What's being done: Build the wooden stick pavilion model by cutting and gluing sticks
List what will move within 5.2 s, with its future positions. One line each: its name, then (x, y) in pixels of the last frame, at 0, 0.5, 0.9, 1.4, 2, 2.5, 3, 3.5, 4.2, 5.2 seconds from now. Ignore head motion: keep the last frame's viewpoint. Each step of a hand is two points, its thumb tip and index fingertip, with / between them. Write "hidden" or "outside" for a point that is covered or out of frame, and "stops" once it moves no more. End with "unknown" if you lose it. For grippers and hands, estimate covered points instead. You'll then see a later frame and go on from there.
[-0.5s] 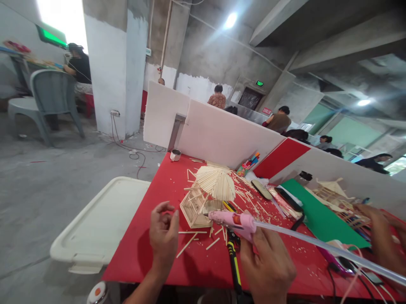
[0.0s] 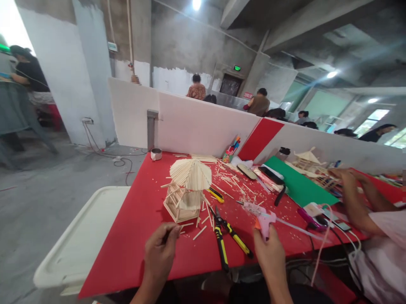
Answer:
left hand: (177, 226)/(177, 236) (190, 230)/(192, 237) (186, 223)/(181, 236) (188, 230)/(187, 245) (201, 245)/(196, 260) (203, 239)/(205, 240) (202, 239)/(200, 243) (189, 231)/(188, 245) (195, 238)/(195, 242) (195, 235)/(190, 249)
right hand: (257, 226)/(261, 223) (250, 221)/(252, 213) (216, 218)/(211, 217) (197, 242)/(199, 253) (202, 241)/(197, 260) (212, 233)/(207, 238) (213, 231)/(211, 246) (209, 237)/(205, 247) (201, 242)/(195, 239) (204, 237)/(197, 237)

